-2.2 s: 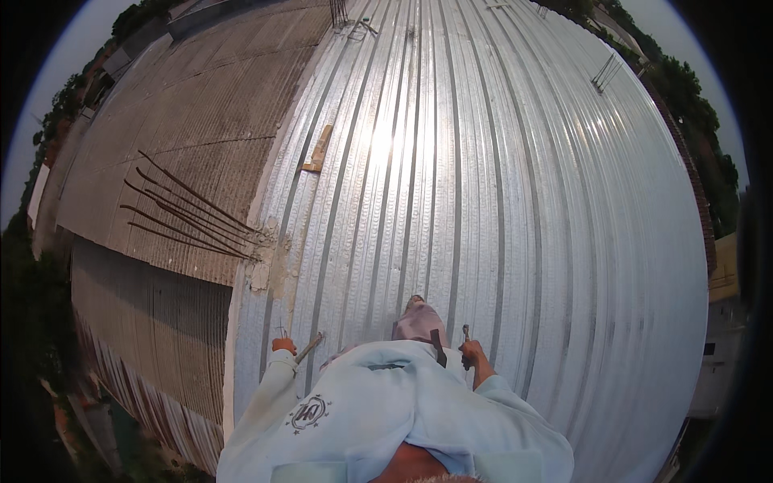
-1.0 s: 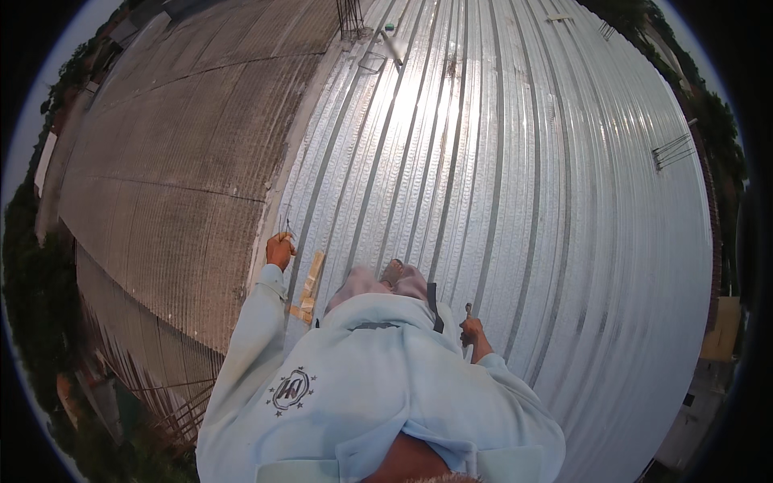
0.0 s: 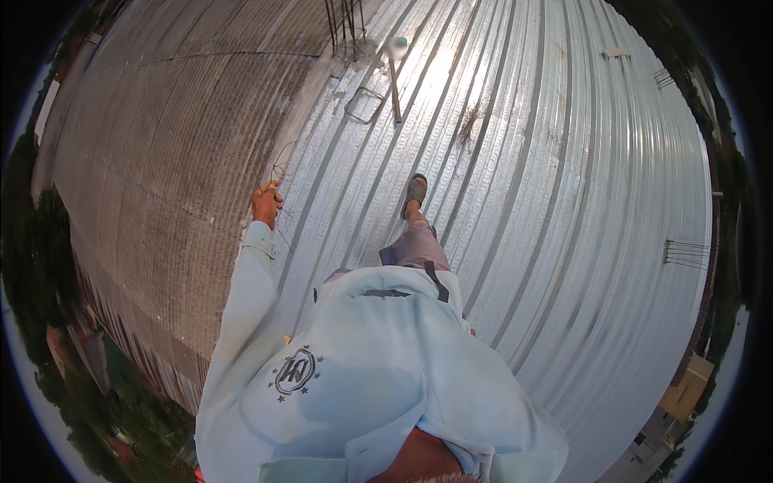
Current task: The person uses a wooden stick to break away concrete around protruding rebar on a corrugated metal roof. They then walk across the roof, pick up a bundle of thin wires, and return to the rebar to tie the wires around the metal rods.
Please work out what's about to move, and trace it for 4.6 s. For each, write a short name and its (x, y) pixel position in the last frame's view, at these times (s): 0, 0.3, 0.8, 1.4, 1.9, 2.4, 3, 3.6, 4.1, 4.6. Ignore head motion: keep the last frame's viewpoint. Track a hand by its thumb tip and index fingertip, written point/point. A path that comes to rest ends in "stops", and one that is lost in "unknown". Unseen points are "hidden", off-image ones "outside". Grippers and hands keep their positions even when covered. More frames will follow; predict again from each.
metal pincer pliers: (474, 244) (494, 183) (466, 68) (450, 131) (443, 72) (449, 69) (434, 71) stops
thin tie wire: (275, 173) (256, 216) (261, 154) (277, 109) (336, 30) (397, 46) (391, 41) (385, 54) stops
left hand: (273, 186)/(279, 183) (265, 213)/(269, 215) (270, 156)/(274, 158) (279, 113)/(282, 116) (336, 30)/(332, 34) (395, 46)/(393, 49) (390, 40)/(389, 45) (372, 55)/(375, 58) (382, 49)/(381, 54) (380, 55)/(377, 60)
right hand: (453, 327)/(454, 331) (489, 186)/(491, 191) (462, 71)/(467, 79) (446, 132)/(448, 142) (441, 73)/(448, 79) (444, 72)/(452, 72) (403, 47)/(406, 40) (397, 54)/(398, 57) (401, 57)/(402, 60) (397, 63)/(398, 62)

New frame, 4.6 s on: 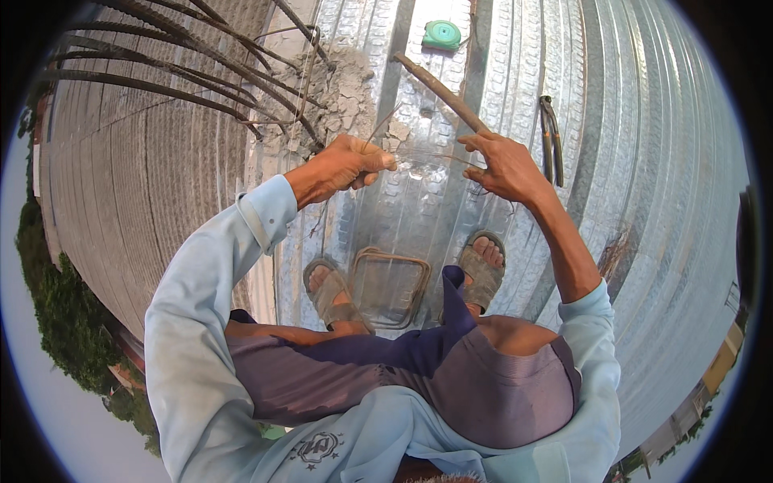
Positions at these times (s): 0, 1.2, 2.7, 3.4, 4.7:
thin tie wire: (408, 157) (358, 140) (340, 118) (345, 119) (314, 113)
left hand: (397, 157)/(390, 169) (334, 124)/(344, 119) (315, 151)/(298, 130) (300, 120)/(313, 117) (305, 133)/(296, 115)
right hand: (464, 166)/(464, 152) (361, 141)/(359, 145) (348, 109)/(344, 114) (355, 123)/(354, 122) (317, 115)/(313, 115)

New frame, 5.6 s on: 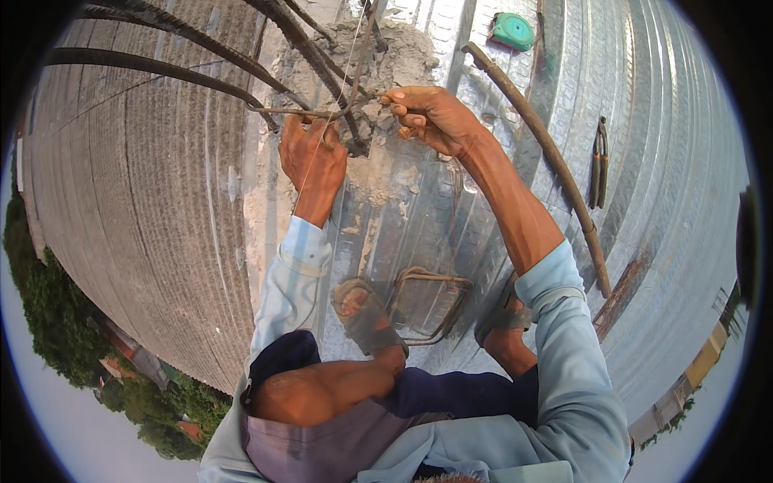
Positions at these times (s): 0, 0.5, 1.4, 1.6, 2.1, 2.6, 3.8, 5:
thin tie wire: (376, 99) (386, 111) (347, 107) (357, 114) (351, 125) (356, 120) (339, 114) (346, 104)
left hand: (334, 127)/(328, 121) (335, 127)/(328, 123) (321, 125)/(313, 119) (324, 130)/(321, 127) (347, 145)/(355, 143) (353, 122)/(364, 122) (324, 98)/(318, 82) (343, 101)/(338, 98)
right hand: (398, 97)/(385, 102) (433, 142)/(413, 127) (354, 92)/(364, 110) (364, 105)/(360, 116) (357, 109)/(352, 107) (353, 122)/(350, 112) (343, 119)/(341, 98) (351, 117)/(350, 99)

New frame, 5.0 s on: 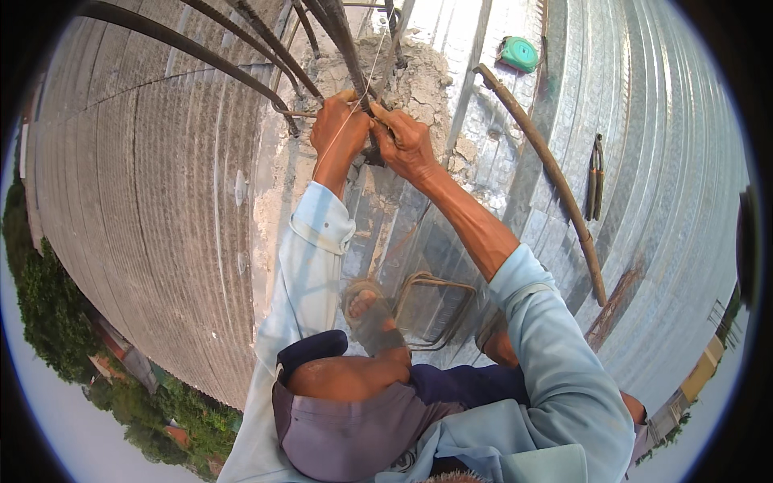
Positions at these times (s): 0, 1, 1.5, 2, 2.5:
left hand: (365, 111)/(359, 107) (369, 123)/(365, 115) (357, 136)/(361, 120) (390, 134)/(383, 127) (378, 129)/(391, 126)
right hand: (372, 125)/(372, 108) (369, 133)/(380, 111) (372, 126)/(378, 123) (380, 120)/(380, 125) (374, 123)/(371, 118)

